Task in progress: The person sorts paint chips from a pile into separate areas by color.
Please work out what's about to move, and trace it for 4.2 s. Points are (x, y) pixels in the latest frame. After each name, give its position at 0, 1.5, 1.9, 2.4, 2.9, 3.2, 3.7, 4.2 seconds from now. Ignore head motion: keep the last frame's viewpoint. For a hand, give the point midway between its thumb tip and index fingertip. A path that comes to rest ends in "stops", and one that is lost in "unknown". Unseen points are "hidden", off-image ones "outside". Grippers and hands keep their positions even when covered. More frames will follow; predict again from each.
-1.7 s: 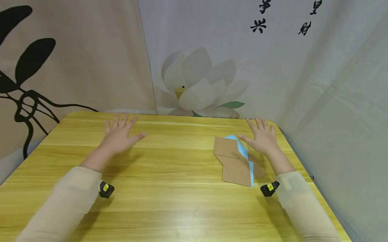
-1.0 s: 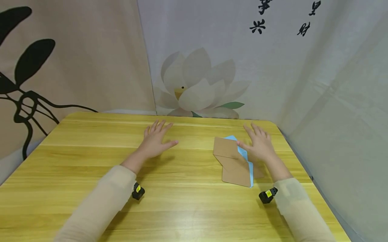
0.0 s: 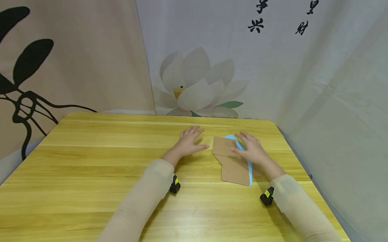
brown square paint chip: (225, 147) (225, 147) (224, 146) (219, 145) (206, 145) (197, 146) (185, 148) (181, 152)
left hand: (203, 137) (216, 145) (215, 146) (210, 145) (198, 145) (188, 145) (176, 148) (172, 151)
right hand: (230, 141) (224, 147) (224, 146) (219, 146) (207, 146) (198, 146) (186, 149) (182, 150)

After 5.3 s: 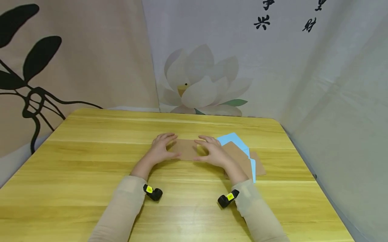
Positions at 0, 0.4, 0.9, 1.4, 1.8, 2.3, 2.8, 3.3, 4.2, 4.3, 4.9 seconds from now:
brown square paint chip: (233, 155) (233, 155) (233, 155) (233, 155) (233, 155) (232, 156) (232, 156) (232, 157) (228, 159) (225, 158) (204, 152)
left hand: (176, 144) (188, 145) (206, 151) (218, 153) (224, 156) (224, 158) (224, 158) (226, 160) (220, 159) (217, 159) (196, 152)
right hand: (190, 149) (205, 150) (222, 150) (230, 152) (229, 153) (228, 154) (228, 155) (229, 156) (225, 158) (222, 157) (203, 152)

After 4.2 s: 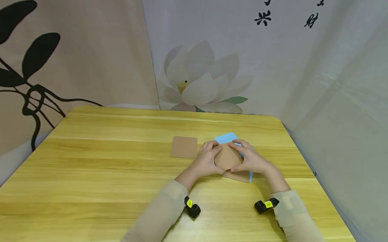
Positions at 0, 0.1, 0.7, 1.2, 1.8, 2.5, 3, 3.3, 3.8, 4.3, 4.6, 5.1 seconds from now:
brown square paint chip: (228, 157) (225, 156) (204, 150) (189, 147) (186, 147) stops
left hand: (220, 157) (217, 157) (196, 150) (181, 147) (179, 146) (178, 147) (182, 147) (192, 152) (211, 163) (224, 164) (227, 166) (227, 166)
right hand: (225, 155) (223, 155) (203, 149) (188, 147) (185, 145) (186, 147) (192, 148) (201, 151) (217, 158) (231, 165) (234, 167) (234, 168)

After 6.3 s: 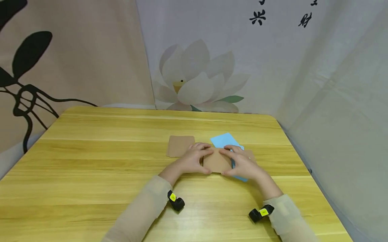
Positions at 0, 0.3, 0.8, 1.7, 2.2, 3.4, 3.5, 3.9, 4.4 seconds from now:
brown square paint chip: (218, 161) (203, 156) (188, 150) (182, 147) stops
left hand: (209, 160) (196, 156) (180, 150) (174, 147) (175, 145) (208, 146) (210, 146) (216, 146) (218, 146)
right hand: (216, 161) (202, 157) (187, 150) (182, 146) (183, 147) (218, 147) (220, 147) (223, 146) (224, 145)

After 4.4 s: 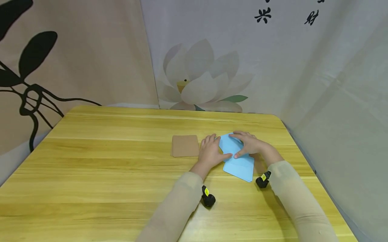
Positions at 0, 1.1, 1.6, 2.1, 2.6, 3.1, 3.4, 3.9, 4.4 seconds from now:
light blue square paint chip: (231, 145) (232, 148) (233, 149) (234, 149) (234, 150) (228, 153) (219, 156) (202, 163) (188, 171)
left hand: (222, 145) (224, 149) (225, 149) (224, 150) (225, 151) (218, 154) (209, 157) (192, 164) (178, 172)
right hand: (228, 145) (226, 147) (228, 148) (228, 148) (230, 148) (225, 151) (217, 155) (200, 162) (187, 169)

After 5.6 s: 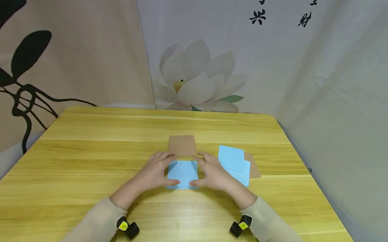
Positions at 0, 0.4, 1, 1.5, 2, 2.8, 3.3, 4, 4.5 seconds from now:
light blue square paint chip: (231, 159) (231, 159) (231, 159) (231, 159) (231, 158) (231, 158) (231, 159) (211, 164) (195, 169)
left hand: (176, 169) (193, 163) (217, 158) (224, 157) (223, 158) (224, 158) (224, 159) (204, 165) (189, 171)
right hand: (188, 169) (207, 163) (227, 159) (232, 158) (232, 159) (232, 160) (232, 161) (212, 166) (197, 171)

